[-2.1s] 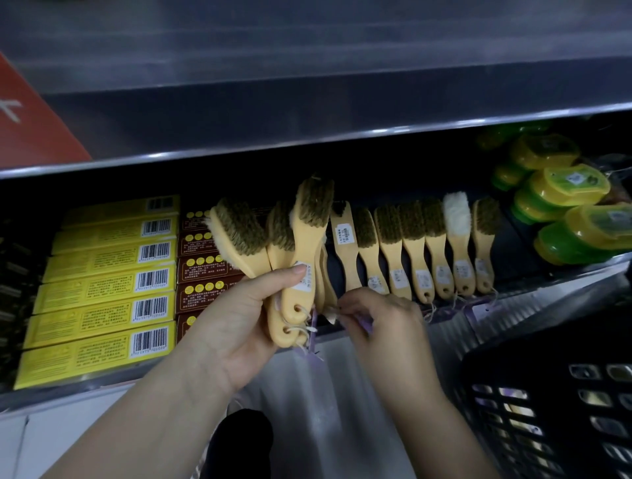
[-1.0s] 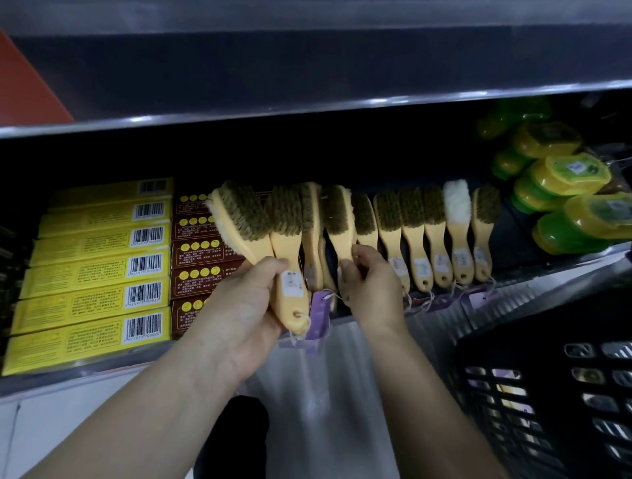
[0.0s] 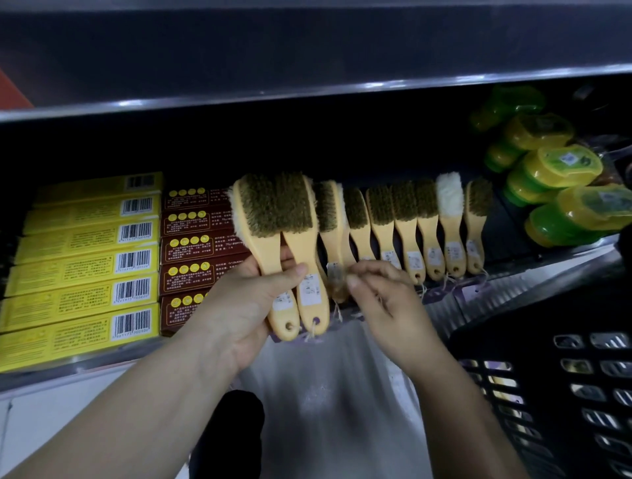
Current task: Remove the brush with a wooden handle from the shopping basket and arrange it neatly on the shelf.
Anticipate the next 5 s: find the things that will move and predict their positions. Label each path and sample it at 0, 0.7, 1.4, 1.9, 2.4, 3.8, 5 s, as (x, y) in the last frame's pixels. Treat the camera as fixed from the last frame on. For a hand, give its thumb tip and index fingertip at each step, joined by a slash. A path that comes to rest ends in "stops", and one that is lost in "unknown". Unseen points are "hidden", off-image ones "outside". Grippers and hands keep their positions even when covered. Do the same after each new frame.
wooden brush with olive bristles: (303, 247) (362, 232) (398, 201) stops
wooden brush with olive bristles: (265, 252) (293, 243) (352, 227) (380, 215) stops
left hand: (311, 266)/(310, 248) (306, 266)/(329, 243) (343, 261)/(343, 240) (346, 269)/(357, 248) (449, 253)/(494, 245) outside outside
right hand: (345, 276)/(333, 282) (369, 259)/(370, 245) (360, 266)/(358, 251) (394, 259)/(393, 247) (473, 186)/(476, 154) (477, 392)/(463, 377) (562, 398)/(530, 397)

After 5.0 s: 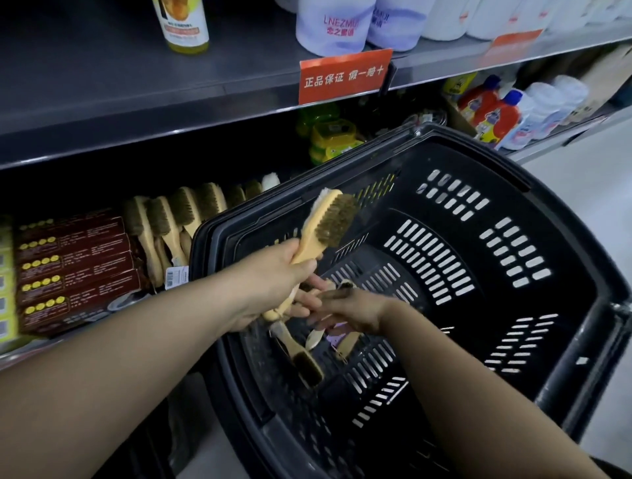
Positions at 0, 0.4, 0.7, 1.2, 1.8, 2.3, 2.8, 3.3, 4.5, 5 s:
wooden brush with olive and white bristles: (310, 249) (312, 233) (313, 234) (320, 253) (306, 236) (289, 228) (304, 241) (294, 241) (290, 222) (236, 194)
wooden brush with olive bristles: (299, 358) (308, 327) (315, 303) (336, 275) (326, 239) (317, 233) (328, 233) (321, 230) (320, 213) (262, 181)
flat wooden brush with black bristles: (316, 336) (316, 336) (316, 336) (316, 336) (333, 297) (360, 281) (351, 262) (339, 261) (352, 215) (289, 197)
wooden brush with white bristles: (318, 285) (318, 285) (318, 285) (318, 285) (318, 285) (318, 285) hidden hidden (371, 223) (308, 207)
wooden brush with olive bristles and purple tag: (348, 344) (348, 344) (348, 344) (348, 344) (348, 344) (348, 344) (348, 344) (358, 317) (287, 324) (296, 302)
left hand: (314, 257)/(327, 254) (307, 243)/(311, 260) (309, 235)/(324, 252) (339, 267)/(343, 256) (306, 284)/(309, 274) (321, 268)/(316, 269) (341, 297)/(338, 280) (323, 296)/(315, 278) (355, 275)/(345, 250) (290, 247)/(279, 226)

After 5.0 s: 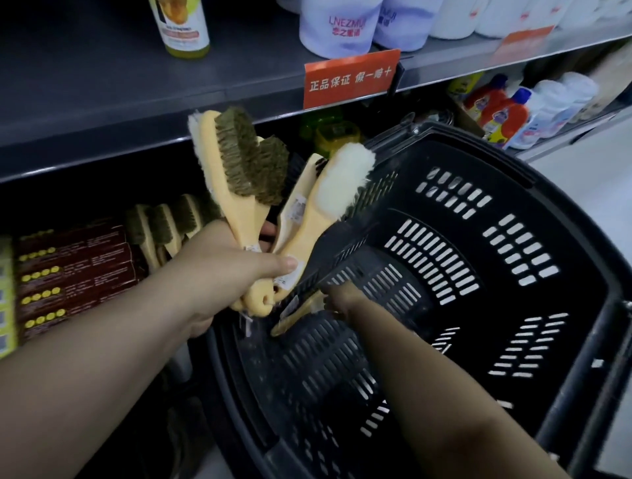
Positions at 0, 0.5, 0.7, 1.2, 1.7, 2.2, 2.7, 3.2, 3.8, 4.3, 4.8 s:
wooden brush with olive and white bristles: (240, 205) (242, 210) (241, 211) (124, 251) (233, 255) (146, 271) (116, 219) (118, 232) (159, 234) (145, 239) (161, 242)
wooden brush with olive bristles: (267, 193) (271, 192) (268, 189) (158, 230) (256, 231) (161, 246) (143, 231) (131, 220) (170, 220) (161, 232) (176, 233)
flat wooden brush with black bristles: (296, 209) (297, 206) (300, 205) (197, 234) (300, 240) (184, 243) (140, 209) (134, 207) (177, 212) (174, 219) (190, 224)
wooden brush with white bristles: (316, 219) (321, 222) (324, 217) (232, 241) (322, 238) (220, 231) (174, 206) (166, 211) (210, 210) (276, 207) (258, 212)
wooden brush with olive bristles and purple tag: (301, 311) (314, 293) (346, 266) (341, 251) (400, 245) (284, 227) (261, 219) (234, 220) (219, 221) (202, 222) (202, 222)
left hand: (297, 260)/(284, 238) (298, 262)/(286, 234) (299, 259)/(287, 233) (218, 299)/(209, 272) (309, 289)/(297, 271) (240, 272)/(236, 278) (181, 236)/(174, 246) (184, 240)/(177, 240) (213, 250)/(210, 238) (200, 244)/(194, 237) (212, 248)/(208, 239)
right hand: (325, 286)/(324, 290) (303, 290)/(299, 293) (342, 277)/(336, 271) (335, 278)/(326, 258) (385, 248)/(374, 238) (273, 253)/(256, 234) (255, 248)/(263, 228) (250, 234)/(249, 226) (210, 238)/(202, 242) (278, 226)/(269, 225) (262, 235)/(266, 227)

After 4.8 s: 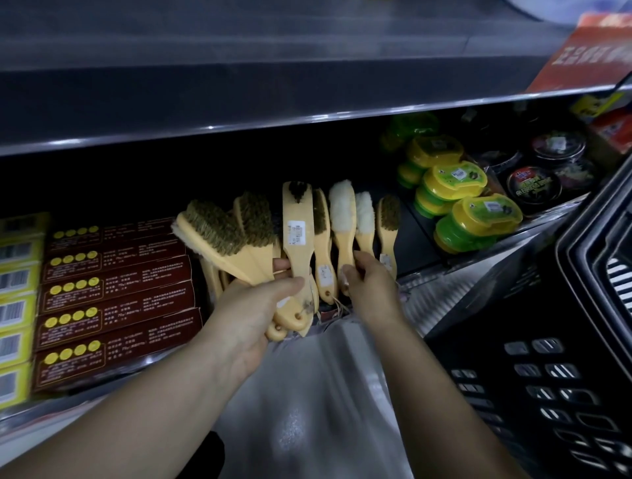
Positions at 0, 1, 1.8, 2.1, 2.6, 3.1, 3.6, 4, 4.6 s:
wooden brush with olive and white bristles: (239, 262) (253, 255) (255, 261) (267, 267) (262, 259) (272, 266) stops
wooden brush with olive bristles: (260, 252) (279, 247) (300, 253) (337, 252) (397, 222) (401, 231) (414, 221) (390, 227) (388, 228)
flat wooden brush with black bristles: (298, 245) (378, 224) (362, 231) (362, 231) (362, 231) (362, 231) (362, 231) (362, 231) (367, 228)
left hand: (305, 277)/(297, 263) (303, 274)/(305, 256) (300, 281)/(313, 260) (310, 278)/(318, 262) (283, 251)/(291, 267) (292, 261)/(301, 272) (291, 262)/(302, 267) (289, 264)/(298, 273) (289, 266)/(297, 275)
right hand: (347, 262)/(348, 252) (380, 243)/(375, 243) (342, 256)/(331, 255) (336, 263)/(328, 260) (401, 243)/(389, 232) (402, 258)/(392, 237) (414, 253)/(410, 242) (396, 252)/(394, 248) (378, 237)/(375, 247)

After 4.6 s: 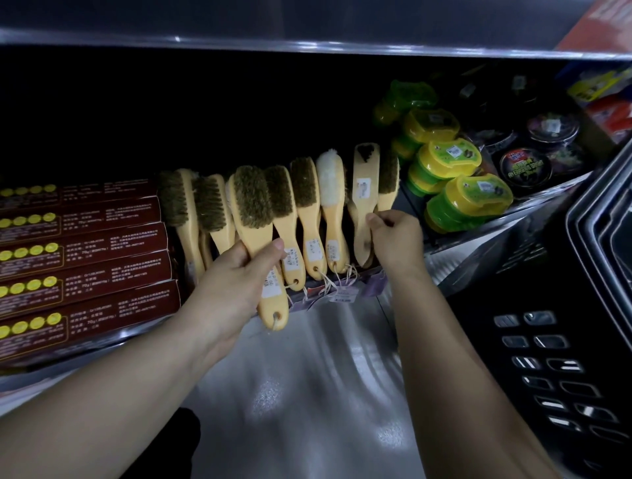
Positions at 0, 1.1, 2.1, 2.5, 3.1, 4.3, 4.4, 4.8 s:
wooden brush with olive bristles: (185, 224) (183, 246) (181, 234) (174, 226) stops
wooden brush with olive and white bristles: (258, 242) (270, 220) (248, 215) (238, 207) (239, 233) hidden hidden hidden
left hand: (278, 238)/(286, 248) (208, 215)/(211, 200) (180, 187)/(176, 143) (135, 200)/(124, 152) (99, 340)/(37, 223) outside outside outside
right hand: (371, 213)/(367, 223) (274, 268)/(262, 264) (231, 241)/(232, 251) (219, 240)/(223, 237) (142, 296)/(151, 243) outside outside outside

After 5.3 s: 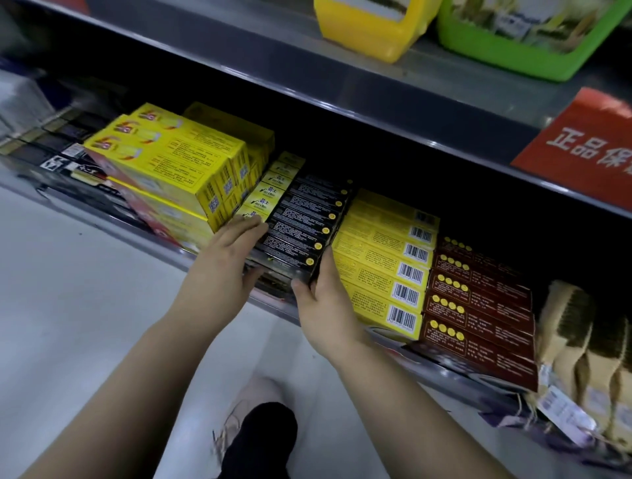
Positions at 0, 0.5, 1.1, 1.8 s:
stack of yellow boxes with red ends: (170, 158) (170, 158) (170, 158) (186, 155)
left hand: (260, 275)/(265, 230) (244, 265)/(252, 230) (57, 144)/(70, 137) (133, 132)/(144, 129)
right hand: (292, 277)/(320, 239) (297, 274)/(328, 226) (212, 233)/(245, 179) (201, 189)/(237, 149)

